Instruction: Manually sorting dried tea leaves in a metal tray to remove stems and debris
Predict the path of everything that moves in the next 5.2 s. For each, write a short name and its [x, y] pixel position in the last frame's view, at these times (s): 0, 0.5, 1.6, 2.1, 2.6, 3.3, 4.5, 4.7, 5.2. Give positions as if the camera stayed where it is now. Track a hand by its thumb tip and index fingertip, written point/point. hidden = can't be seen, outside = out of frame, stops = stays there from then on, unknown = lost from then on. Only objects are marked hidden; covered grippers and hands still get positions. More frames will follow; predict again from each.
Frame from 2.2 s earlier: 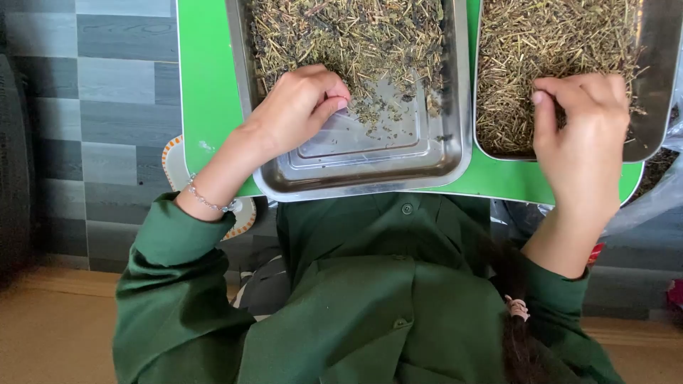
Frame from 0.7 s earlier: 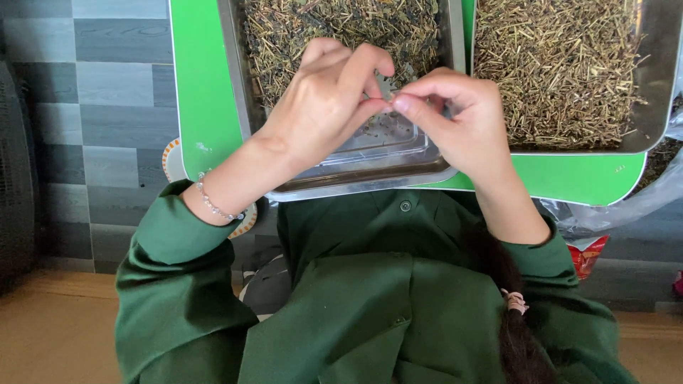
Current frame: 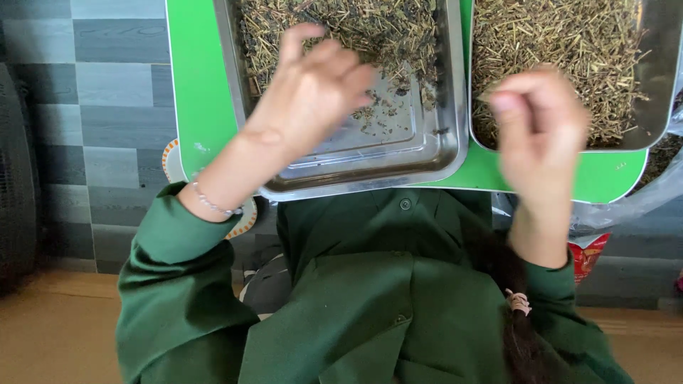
left hand: [370, 97]/[357, 101] [332, 106]/[334, 114] [313, 100]/[302, 93] [305, 93]/[303, 98] [333, 85]/[329, 79] [334, 91]/[342, 91] [375, 106]/[363, 90] [380, 121]/[376, 102] [328, 140]/[329, 136]
right hand: [500, 88]/[496, 95] [565, 75]/[568, 59] [502, 85]/[498, 96] [538, 85]/[555, 79] [411, 94]/[413, 88] [408, 92]/[402, 88] [379, 103]/[383, 104] [396, 101]/[397, 104] [527, 78]/[530, 70]

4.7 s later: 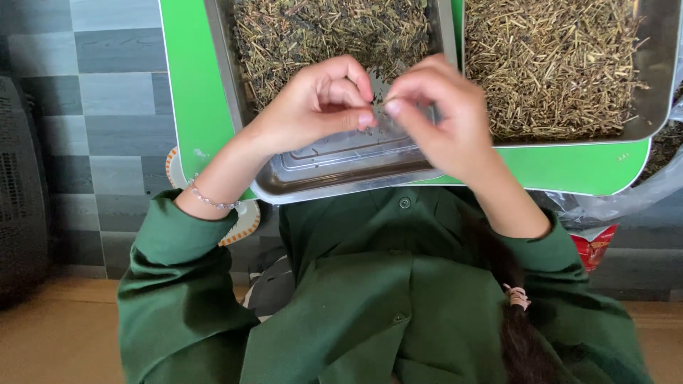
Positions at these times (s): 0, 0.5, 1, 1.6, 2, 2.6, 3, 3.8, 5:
left hand: [373, 121]/[368, 102] [324, 141]/[325, 138] [311, 144]/[311, 150] [321, 143]/[319, 145] [323, 125]/[322, 130] [338, 122]/[324, 117] [337, 124]/[325, 120] [373, 136]/[363, 130] [373, 92]/[367, 99]
right hand: [389, 100]/[390, 103] [522, 71]/[527, 63] [402, 86]/[401, 72] [395, 79]/[397, 83] [410, 77]/[400, 73] [427, 80]/[413, 83] [415, 77]/[414, 86] [436, 99]/[432, 101] [393, 133]/[402, 127]

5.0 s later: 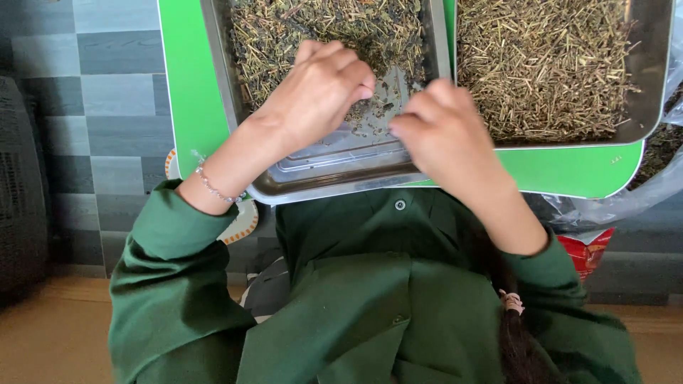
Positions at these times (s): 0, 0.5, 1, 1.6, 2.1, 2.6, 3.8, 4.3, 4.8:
left hand: [368, 92]/[363, 99] [348, 74]/[342, 84] [513, 56]/[509, 76] [427, 34]/[440, 28] [320, 84]/[325, 88] [322, 82]/[315, 79] [352, 94]/[347, 74] [342, 104]/[340, 88] [329, 88]/[325, 88]
right hand: [388, 133]/[398, 127] [399, 119]/[413, 133] [583, 62]/[577, 55] [553, 77]/[533, 92] [380, 99]/[381, 77] [369, 88]/[376, 90] [376, 87]/[379, 81] [464, 61]/[460, 69] [511, 80]/[515, 67]

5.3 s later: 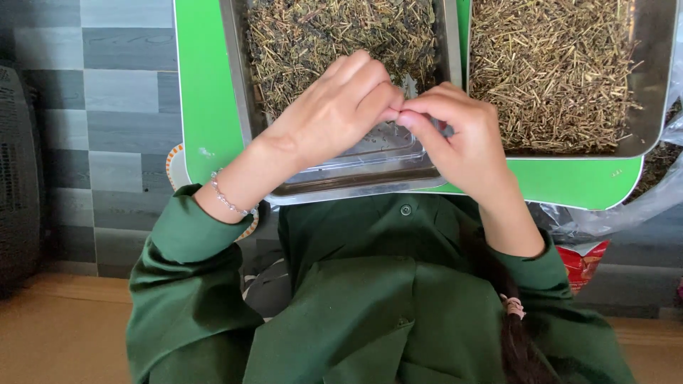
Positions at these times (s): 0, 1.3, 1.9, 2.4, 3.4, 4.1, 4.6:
small dried tea stem: hidden hidden hidden hidden hidden [377, 126] [397, 97]
left hand: [402, 103]/[389, 104] [344, 110]/[338, 107] [351, 110]/[343, 113] [350, 114]/[345, 115] [351, 118]/[347, 118] [376, 133]/[372, 126] [400, 100]/[393, 102]
right hand: [401, 115]/[398, 116] [416, 116]/[414, 120] [410, 106]/[413, 112] [401, 123]/[403, 125] [414, 116]/[421, 123] [412, 125]/[416, 134] [526, 102]/[523, 100]

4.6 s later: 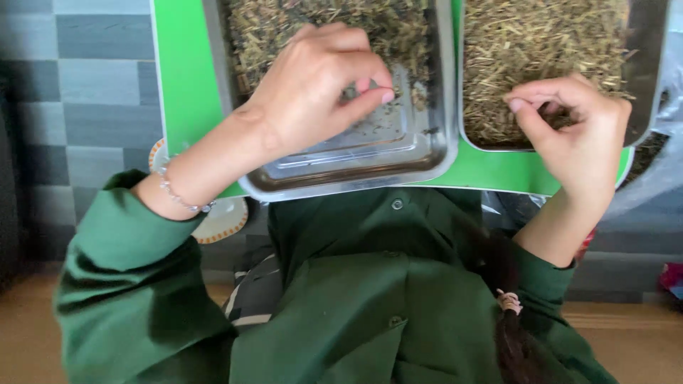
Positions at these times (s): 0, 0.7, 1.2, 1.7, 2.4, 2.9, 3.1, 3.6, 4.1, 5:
left hand: [390, 93]/[383, 95] [439, 60]/[459, 37] [338, 116]/[360, 116] [326, 123]/[350, 111] [335, 123]/[347, 127] [343, 123]/[337, 128] [328, 121]/[334, 121] [341, 114]/[328, 110] [330, 115]/[332, 116] [338, 115]/[329, 114]
right hand: [519, 94]/[516, 93] [521, 102]/[515, 103] [405, 95]/[391, 90] [400, 109]/[390, 109] [382, 126]/[378, 118] [365, 136]/[366, 138] [374, 134]/[369, 136] [376, 122]/[371, 125] [392, 109]/[395, 117] [407, 119]/[416, 129]

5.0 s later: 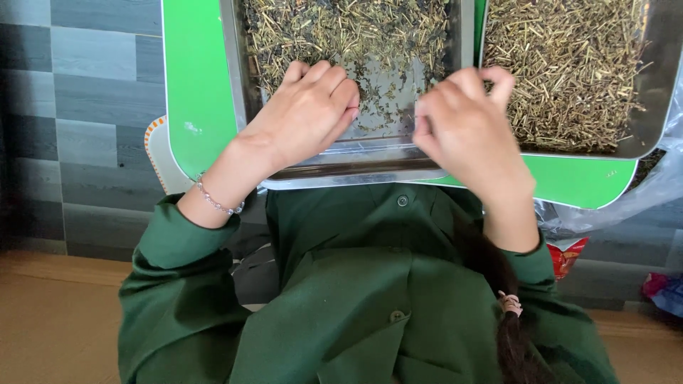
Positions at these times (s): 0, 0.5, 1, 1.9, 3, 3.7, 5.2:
left hand: [353, 106]/[344, 105] [439, 119]/[449, 112] [475, 77]/[498, 83] [329, 111]/[341, 100] [351, 130]/[389, 118] [373, 129]/[377, 104] [354, 125]/[382, 114]
right hand: [423, 116]/[432, 126] [524, 104]/[536, 114] [545, 103]/[556, 105] [390, 119]/[397, 123] [510, 94]/[511, 96] [422, 102]/[427, 114] [536, 97]/[530, 91]

